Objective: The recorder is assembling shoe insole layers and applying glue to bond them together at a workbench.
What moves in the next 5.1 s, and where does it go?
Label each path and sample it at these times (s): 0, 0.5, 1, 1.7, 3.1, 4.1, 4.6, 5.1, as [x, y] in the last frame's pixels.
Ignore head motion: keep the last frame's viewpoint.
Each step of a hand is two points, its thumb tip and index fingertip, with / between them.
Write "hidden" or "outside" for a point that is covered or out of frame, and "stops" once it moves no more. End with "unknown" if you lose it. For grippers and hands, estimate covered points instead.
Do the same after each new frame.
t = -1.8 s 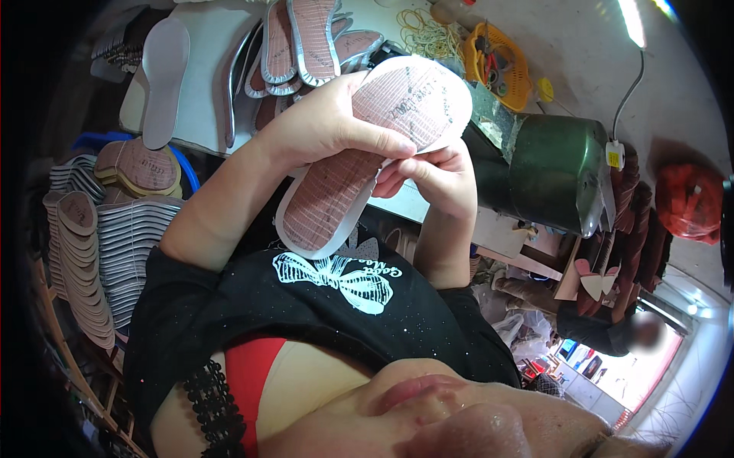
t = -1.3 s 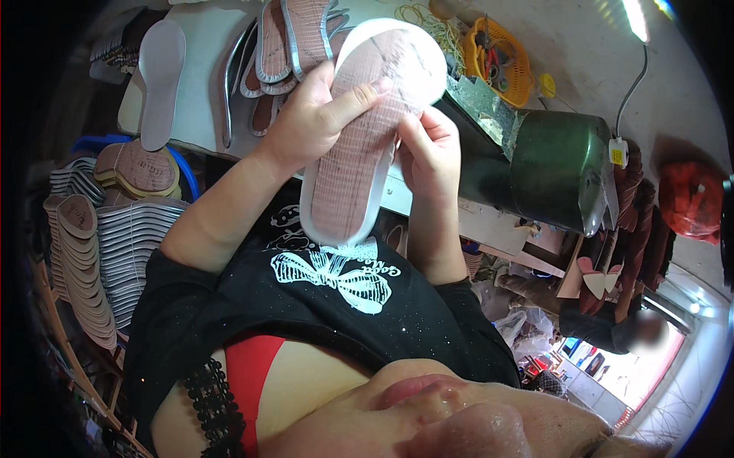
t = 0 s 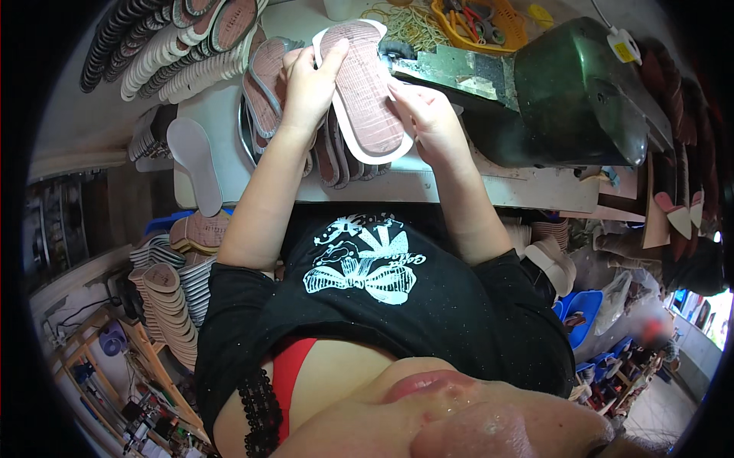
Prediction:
pink insole with white edging: [362, 92] [364, 91] [309, 117] [342, 167] [345, 121] [363, 92] [373, 83] [354, 51]
left hand: [343, 47]/[341, 53] [338, 55]/[319, 78] [285, 86]/[309, 74] [324, 124]/[342, 102] [312, 74]/[315, 58] [353, 44]/[355, 42] [357, 33]/[370, 33] [360, 18]/[361, 6]
right hand: [394, 88]/[377, 94] [386, 123]/[376, 136] [354, 141]/[358, 134] [370, 157]/[347, 150] [360, 95]/[365, 113] [380, 77]/[376, 90] [384, 117]/[375, 125] [368, 78]/[353, 84]

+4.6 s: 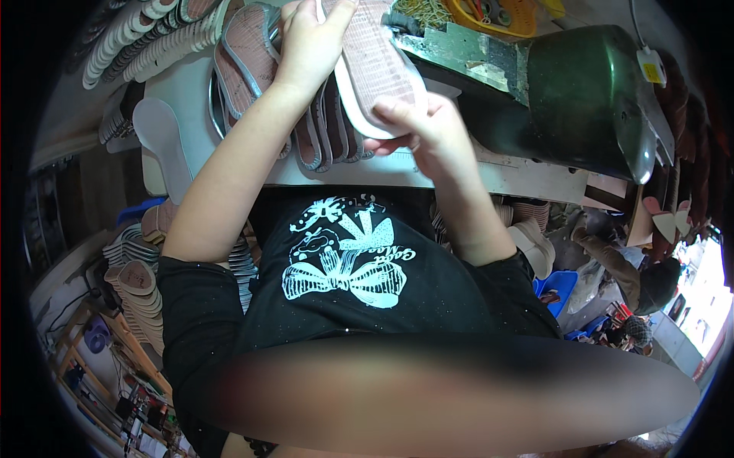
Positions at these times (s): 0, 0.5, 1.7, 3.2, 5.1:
pink insole with white edging: [373, 57] [352, 19] [291, 44] [364, 75] [302, 75]
left hand: outside outside [359, 26]/[335, 31] [371, 1]/[339, 22] [332, 43]/[309, 52]
right hand: [384, 99]/[372, 107] [369, 53]/[349, 58] [398, 36]/[362, 41] [368, 95]/[357, 84] [385, 34]/[361, 40]

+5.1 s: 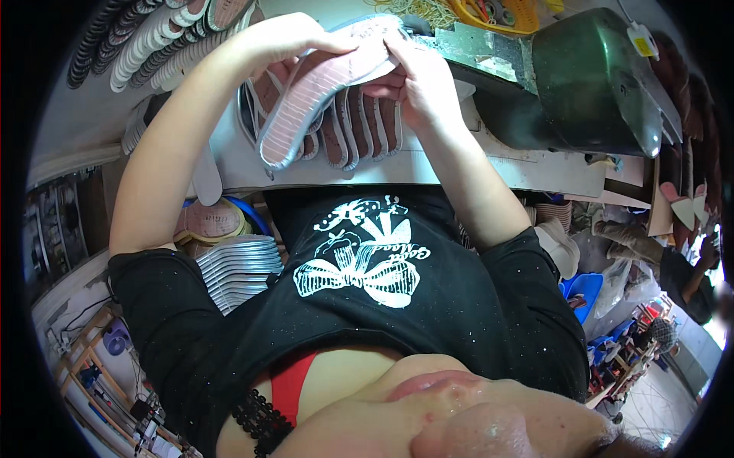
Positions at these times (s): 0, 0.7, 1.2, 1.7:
pink insole with white edging: [323, 80] [380, 89] [383, 59] [334, 91]
left hand: [348, 49]/[328, 60] [375, 62]/[354, 91] [367, 27]/[348, 52] [312, 49]/[368, 57]
right hand: [395, 38]/[374, 45] [380, 82]/[372, 82] [404, 83]/[388, 94] [349, 137]/[342, 148]

